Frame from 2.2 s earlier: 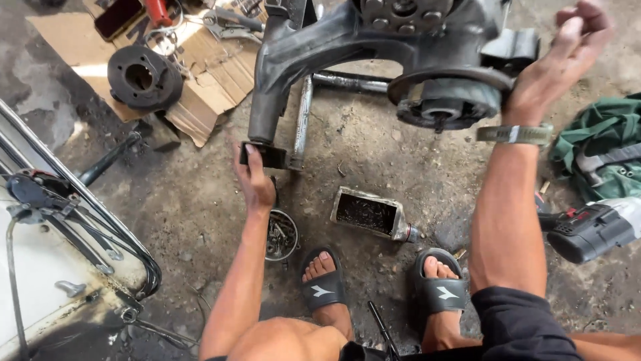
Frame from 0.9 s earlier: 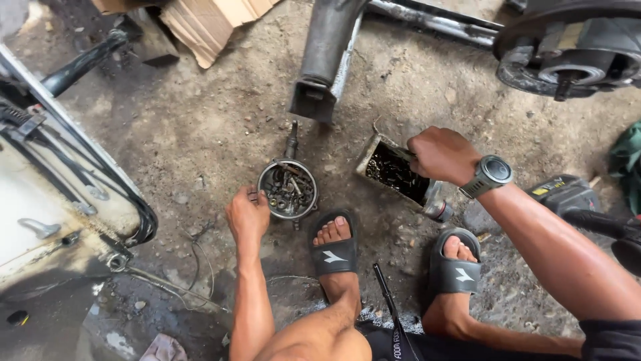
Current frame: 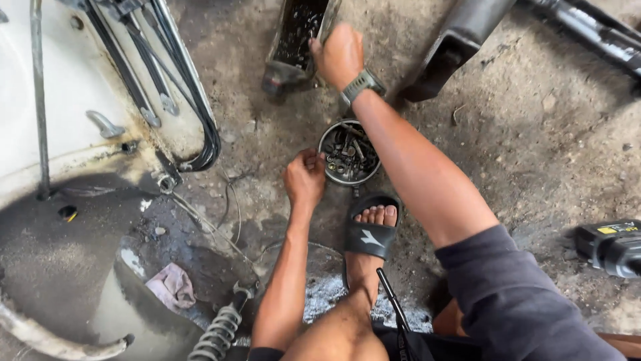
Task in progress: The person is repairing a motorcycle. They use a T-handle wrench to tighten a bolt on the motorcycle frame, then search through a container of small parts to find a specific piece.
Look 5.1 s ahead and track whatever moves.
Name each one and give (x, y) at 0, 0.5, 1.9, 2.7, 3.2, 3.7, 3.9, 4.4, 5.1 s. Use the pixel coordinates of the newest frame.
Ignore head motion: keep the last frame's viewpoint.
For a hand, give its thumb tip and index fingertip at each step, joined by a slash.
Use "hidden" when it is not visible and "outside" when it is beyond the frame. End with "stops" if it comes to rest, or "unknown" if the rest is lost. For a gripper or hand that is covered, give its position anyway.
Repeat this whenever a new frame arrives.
left hand: (321, 155)/(318, 153) (320, 148)/(315, 137) (355, 157)/(356, 149) (327, 142)/(329, 140) (323, 154)/(325, 150) (337, 160)/(336, 155) (336, 161)/(336, 155) (343, 167)/(337, 153) (338, 163)/(339, 153)
right hand: (311, 40)/(326, 53) (379, 127)/(366, 124) (381, 151)/(386, 149) (383, 149)/(387, 147) (381, 150)/(385, 147) (381, 148)/(383, 146) (384, 142)/(385, 142) (387, 138)/(387, 139) (392, 135)/(390, 135)

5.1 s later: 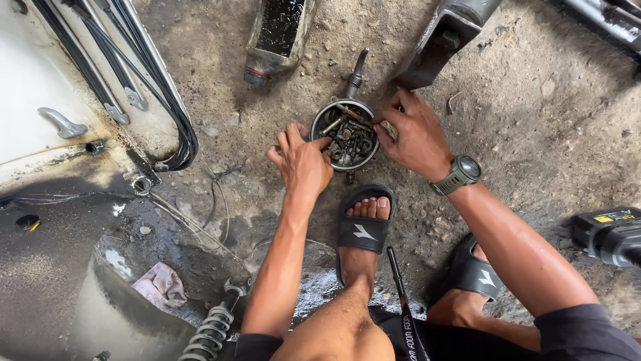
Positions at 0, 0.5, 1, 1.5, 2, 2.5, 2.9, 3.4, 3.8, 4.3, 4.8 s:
small round metal washer: hidden hidden hidden (315, 155) (348, 149) (358, 153) (359, 155) (394, 153) (562, 170) (633, 124) outside
left hand: (326, 157)/(328, 146) (330, 151)/(327, 146) (329, 155)/(324, 150) (327, 152)/(320, 152) (352, 157)/(345, 155) (360, 159)/(333, 136) (363, 160)/(325, 127) (394, 164)/(387, 146) (548, 185)/(546, 163) (616, 125)/(607, 121) outside
right hand: (382, 127)/(379, 127) (383, 127)/(382, 125) (383, 130)/(382, 130) (383, 127)/(381, 127) (372, 145)/(358, 136) (356, 161)/(354, 146) (365, 137)/(360, 152) (398, 149)/(393, 147) (578, 179)/(561, 178) (637, 144)/(630, 128) outside

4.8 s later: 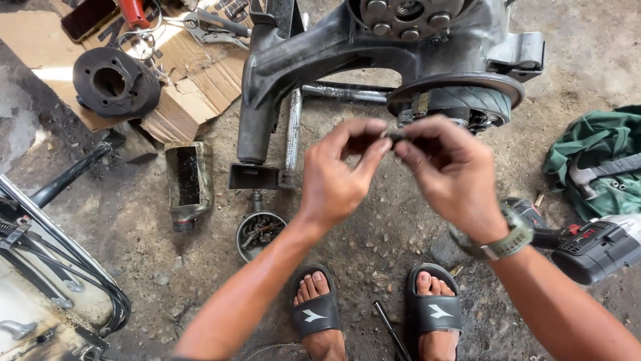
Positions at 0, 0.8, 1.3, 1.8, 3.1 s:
small round metal washer: (394, 135) (409, 21) (408, 14) hidden hidden
left hand: (386, 145)/(384, 129) (402, 44)/(387, 25) (400, 35)/(392, 26) (403, 26)/(411, 2) unknown
right hand: (398, 148)/(402, 134) (417, 27)/(427, 24) (422, 19)/(423, 15) (430, 19)/(434, 24) (390, 138)/(390, 132)

